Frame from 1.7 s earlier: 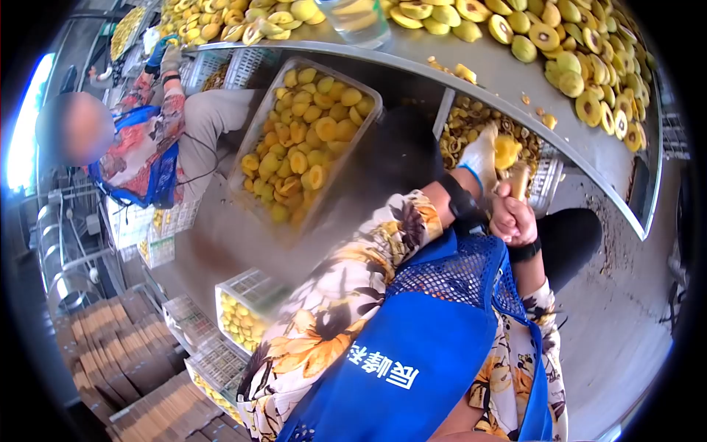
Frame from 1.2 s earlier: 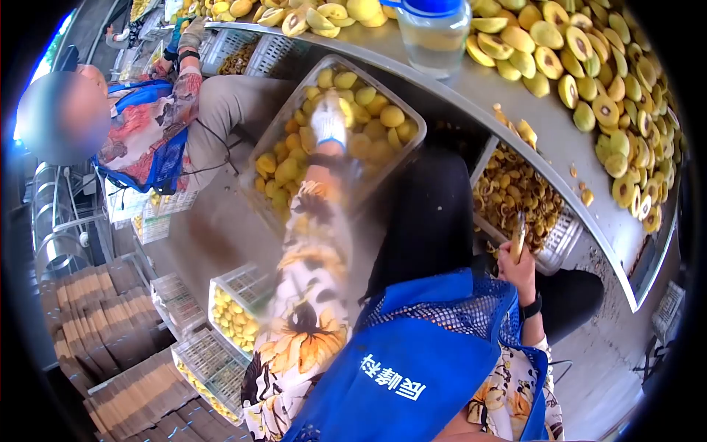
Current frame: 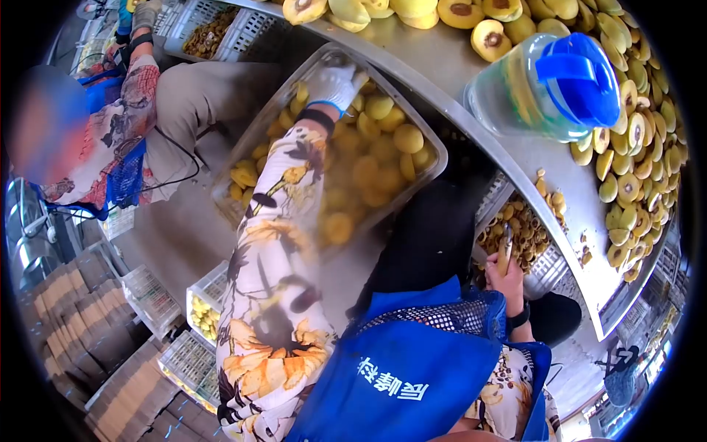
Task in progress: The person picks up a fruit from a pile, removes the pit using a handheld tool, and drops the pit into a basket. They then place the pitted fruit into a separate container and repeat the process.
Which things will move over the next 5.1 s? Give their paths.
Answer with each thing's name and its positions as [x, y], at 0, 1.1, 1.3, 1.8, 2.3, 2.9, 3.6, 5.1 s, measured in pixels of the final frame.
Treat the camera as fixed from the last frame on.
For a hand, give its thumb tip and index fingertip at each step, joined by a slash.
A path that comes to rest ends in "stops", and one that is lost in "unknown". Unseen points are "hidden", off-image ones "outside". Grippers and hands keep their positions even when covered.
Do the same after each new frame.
wooden-handled pitting tool: [505, 250] [498, 244] [498, 241] [504, 243] [522, 243] [527, 261] [522, 287] [592, 322]
left hand: [365, 75]/[350, 62] [384, 109]/[383, 113] [385, 102]/[380, 101] [373, 109]/[358, 89] [401, 156]/[388, 131] [404, 167]/[387, 145] [424, 174]/[402, 139] [572, 334]/[589, 298]
right hand: [488, 262]/[491, 259] [483, 256]/[485, 253] [485, 255]/[485, 252] [489, 256]/[490, 253] [505, 256]/[507, 252] [510, 272]/[513, 270] [512, 301]/[519, 287] [574, 334]/[579, 310]

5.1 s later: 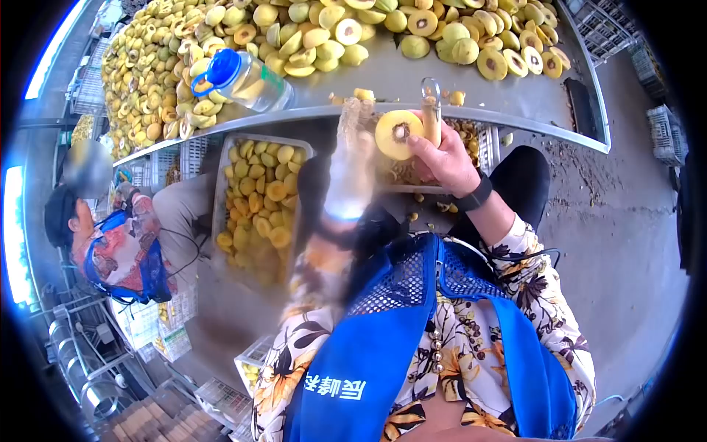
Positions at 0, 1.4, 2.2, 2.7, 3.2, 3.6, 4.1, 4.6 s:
wooden-handled pitting tool: [432, 113] [411, 182] [409, 175] [402, 185] [406, 189] [405, 189] [404, 192] [421, 181]
yellow peach half: [399, 134] [396, 167] [396, 153] [403, 164] [406, 164] [403, 164] [403, 169] [399, 160]
left hand: [369, 137]/[368, 104] [380, 130]/[407, 149] [376, 130]/[395, 132] [391, 140]/[403, 143] [400, 144]/[407, 148] [399, 142]/[404, 148] [398, 143]/[403, 154] [346, 138]/[403, 137]
right hand: [407, 138]/[401, 122] [421, 205]/[428, 194] [405, 203]/[408, 194] [401, 209]/[403, 199] [401, 216]/[397, 208] [402, 217]/[397, 208] [403, 221]/[398, 212] [425, 208]/[412, 200]

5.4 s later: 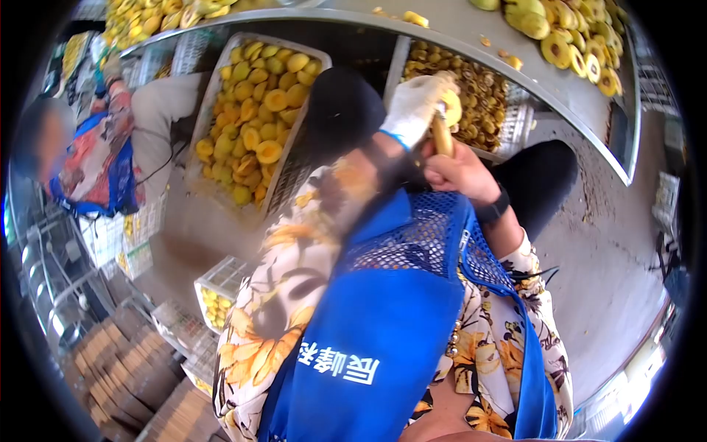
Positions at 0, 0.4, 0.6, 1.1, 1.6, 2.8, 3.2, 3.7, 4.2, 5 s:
wooden-handled pitting tool: [441, 133] [472, 121] [485, 125] [466, 125] [461, 123] [525, 96] [502, 98] [465, 126] [471, 114] [466, 121]
yellow peach half: [450, 107] [429, 84] [307, 72] hidden hidden hidden hidden hidden hidden hidden
yellow peach half: [486, 3] [486, 3] [486, 3] [486, 3] [486, 3] [482, 84] [463, 105] [453, 96] [455, 91] [464, 94]
left hand: [450, 80]/[453, 89] [406, 50]/[427, 66] [276, 56]/[303, 56] [282, 134]/[281, 123] [385, 17]/[384, 14] [488, 67]/[493, 63] [473, 69]/[489, 89] [459, 70]/[470, 80] [457, 60]/[472, 69] [475, 66]/[477, 75]
right hand: [429, 164]/[423, 153] [454, 138]/[451, 127] [468, 129]/[468, 128] [452, 140]/[454, 140] [451, 140]/[453, 134] [505, 90]/[492, 93] [490, 112]/[496, 103] [454, 142]/[457, 135] [466, 141]/[477, 140] [454, 141]/[453, 133]

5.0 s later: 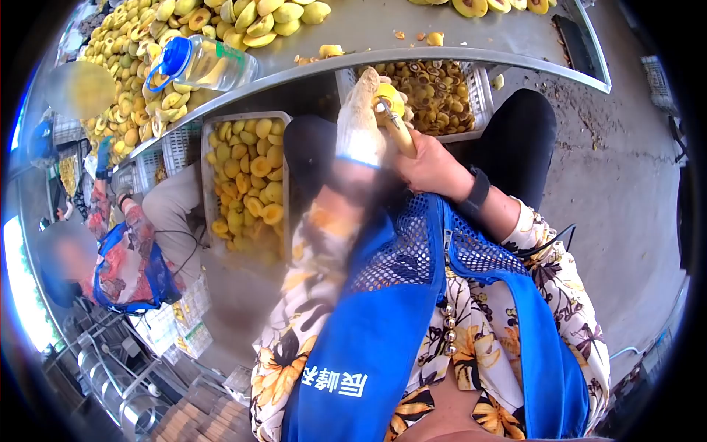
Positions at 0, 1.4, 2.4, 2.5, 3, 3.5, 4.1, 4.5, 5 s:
wooden-handled pitting tool: [397, 128] [394, 130] [397, 125] [398, 122] [385, 121] [375, 130] [376, 131] [371, 133] [349, 130]
yellow peach half: [388, 103] [255, 167] hidden hidden hidden hidden hidden hidden hidden
left hand: [375, 76]/[386, 82] [263, 179]/[259, 179] [246, 170]/[241, 170] [241, 159]/[233, 158] [269, 151]/[248, 151] [238, 179]/[230, 180] [206, 190]/[205, 189] [199, 160]/[193, 166] [202, 154]/[190, 164]
right hand: [392, 153]/[391, 145] [388, 150]/[392, 150] [392, 147]/[396, 145] [392, 146]/[396, 144] [379, 142]/[383, 140] [371, 156]/[376, 155] [375, 157]/[378, 152] [373, 154]/[376, 152] [349, 148]/[352, 143]

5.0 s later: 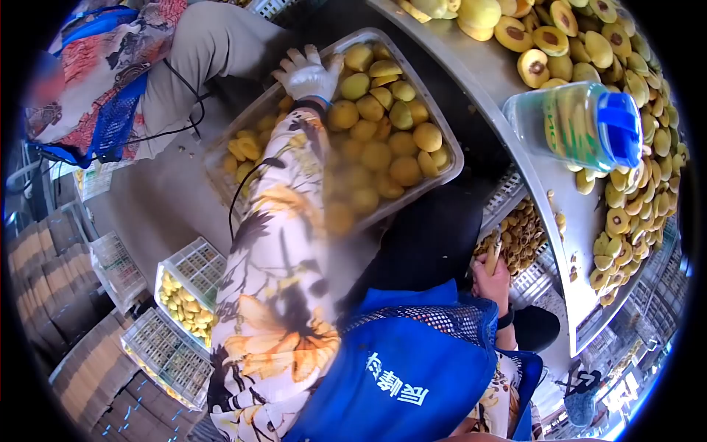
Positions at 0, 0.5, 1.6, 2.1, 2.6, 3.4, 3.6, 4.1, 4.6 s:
wooden-handled pitting tool: [493, 254] [497, 256] [503, 293] [510, 297] [522, 322] [575, 327] [564, 332] [535, 327] [527, 323]
yellow peach half: hidden hidden hidden hidden [616, 193] [555, 324] [557, 325] [544, 315] [540, 313]
left hand: [338, 57]/[308, 45] [372, 84]/[346, 62] [346, 223]/[341, 209] [360, 222]/[353, 216] [601, 198]/[604, 184] [567, 334]/[570, 317] [558, 345]/[565, 321] [560, 325]/[562, 312] [566, 310]/[555, 313]
right hand: [479, 264]/[482, 262] [481, 266]/[483, 264] [486, 301]/[488, 297] [496, 307]/[498, 301] [510, 331]/[514, 324] [563, 334]/[566, 318] [559, 331]/[554, 325] [521, 339]/[527, 333] [514, 335]/[518, 331]

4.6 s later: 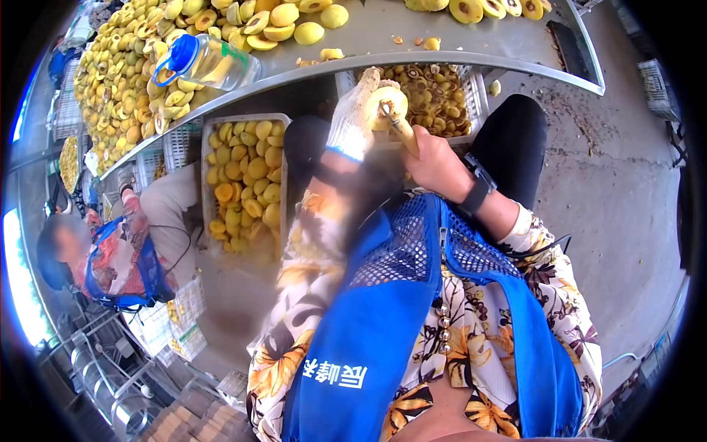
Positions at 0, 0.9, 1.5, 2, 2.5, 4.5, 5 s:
wooden-handled pitting tool: [402, 128] [394, 132] [418, 116] [416, 121] [381, 85] [407, 92] [403, 122]
yellow peach half: [308, 33] [308, 33] [308, 33] [322, 61] [338, 93] [247, 141] hidden
left hand: [366, 73]/[392, 86] [385, 82]/[392, 84] [243, 143]/[236, 146] [317, 34]/[314, 28] [306, 70]/[344, 73] [239, 123]/[241, 125] [306, 22]/[298, 8]
right hand: [405, 151]/[412, 144] [390, 164]/[389, 159] [410, 132]/[414, 139] [410, 141]/[414, 143] [379, 111]/[388, 87] [404, 119]/[404, 120] [405, 142]/[415, 131]

